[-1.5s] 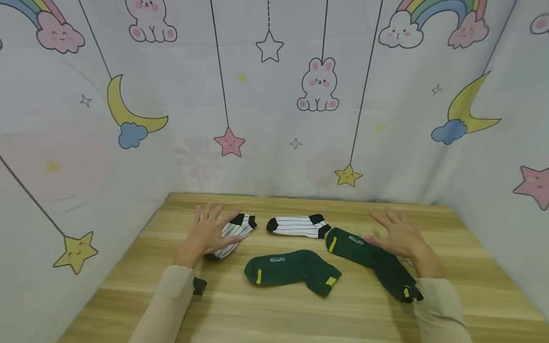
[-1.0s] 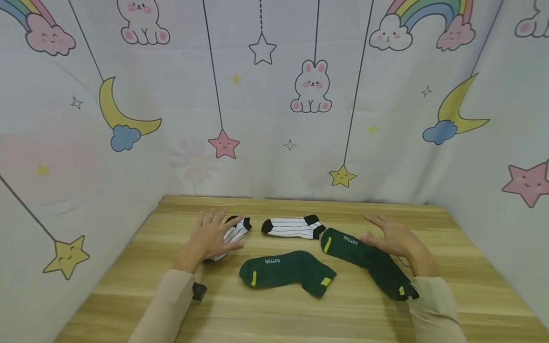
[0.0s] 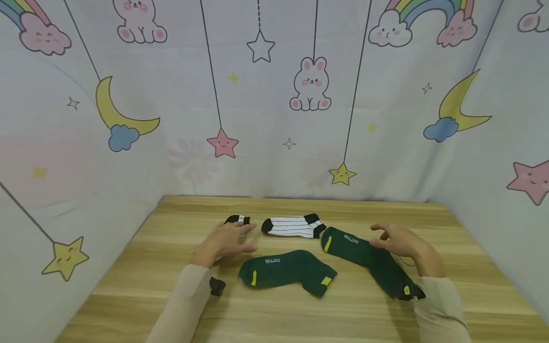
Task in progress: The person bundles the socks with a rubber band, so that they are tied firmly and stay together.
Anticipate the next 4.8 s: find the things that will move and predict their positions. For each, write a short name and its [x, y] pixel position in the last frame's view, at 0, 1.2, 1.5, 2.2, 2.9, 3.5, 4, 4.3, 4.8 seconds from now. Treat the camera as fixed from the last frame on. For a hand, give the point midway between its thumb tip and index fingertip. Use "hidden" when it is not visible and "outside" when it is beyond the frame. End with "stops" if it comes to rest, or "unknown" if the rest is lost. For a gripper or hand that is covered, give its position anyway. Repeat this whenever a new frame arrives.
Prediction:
left hand: [252, 235] [262, 239] [265, 241] [276, 244] [290, 246] [301, 246] [306, 244] [312, 247] [319, 247]
right hand: [363, 235] [375, 253] [379, 259] unknown

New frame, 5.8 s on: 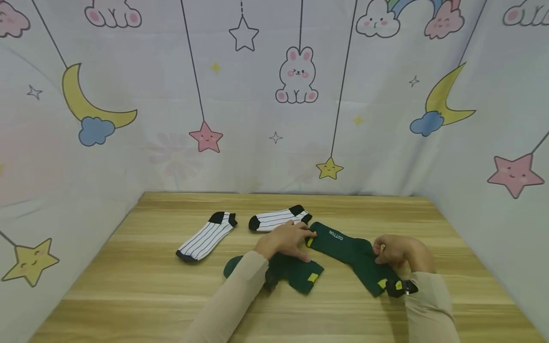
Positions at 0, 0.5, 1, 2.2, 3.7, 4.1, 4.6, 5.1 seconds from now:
dark green sock with yellow marks: [351, 251] [349, 250] [348, 247] [335, 242] [304, 226] [295, 227] [291, 232] [286, 232]
left hand: [308, 246] [306, 245] [306, 241] [292, 231] [254, 231] [245, 228] [243, 234] [238, 235]

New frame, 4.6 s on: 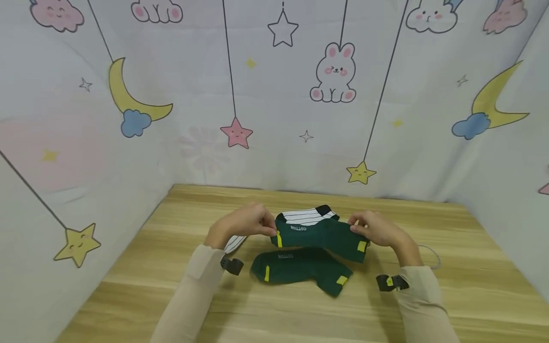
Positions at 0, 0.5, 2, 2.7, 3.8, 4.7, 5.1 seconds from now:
dark green sock with yellow marks: [320, 235] [313, 236] [306, 249] [304, 259] [299, 263] [285, 266] [285, 266]
left hand: [271, 233] [265, 234] [250, 247] [248, 257] [242, 260] [222, 245] [217, 245]
right hand: [343, 226] [338, 229] [330, 238] [330, 251] [328, 259] [302, 230] [292, 223]

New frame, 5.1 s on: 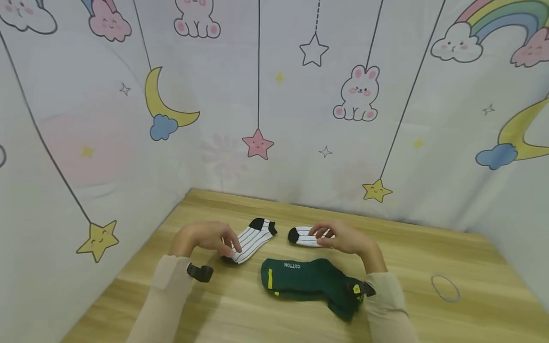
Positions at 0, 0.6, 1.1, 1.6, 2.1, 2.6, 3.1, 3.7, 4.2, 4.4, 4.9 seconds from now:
white striped sock with black toe and heel: [250, 241] [250, 241] [250, 241] [250, 241] [250, 241] [250, 241] [246, 245] [247, 248] [247, 252] stops
left hand: [233, 252] [227, 252] [227, 253] [226, 253] [224, 253] [223, 253] [222, 256] [218, 257] [218, 255] [219, 256] [224, 247]
right hand: [308, 236] [289, 228] [275, 222] [267, 226] [268, 227] [264, 231] [261, 234] [266, 234] [271, 236] [272, 239] [275, 235]

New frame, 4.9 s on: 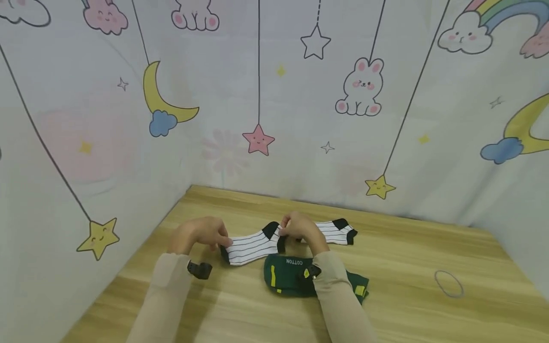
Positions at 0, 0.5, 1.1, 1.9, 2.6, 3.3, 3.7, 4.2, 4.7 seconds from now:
white striped sock with black toe and heel: [252, 247] [255, 245] [268, 243] [284, 246] [299, 253] [308, 257] [313, 258] [319, 260] [321, 263]
left hand: [225, 244] [230, 241] [239, 239] [250, 243] [264, 249] [271, 253] [277, 252] [282, 252] [283, 256]
right hand: [277, 231] [279, 226] [294, 227] [314, 232] [328, 239] [337, 240] [342, 244] [349, 244] [353, 249]

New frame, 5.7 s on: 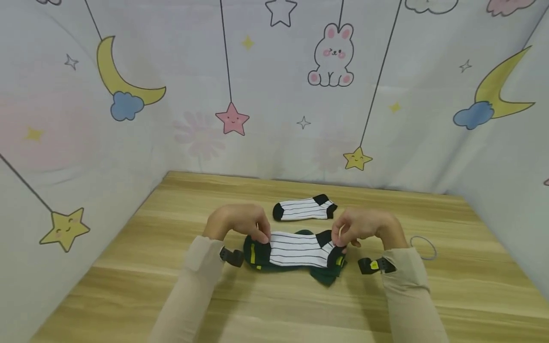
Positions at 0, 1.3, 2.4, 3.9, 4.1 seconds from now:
left hand: [261, 241] [260, 246] [267, 244] [274, 233] [276, 231]
right hand: [332, 243] [329, 254] [328, 250] [325, 219] [327, 213]

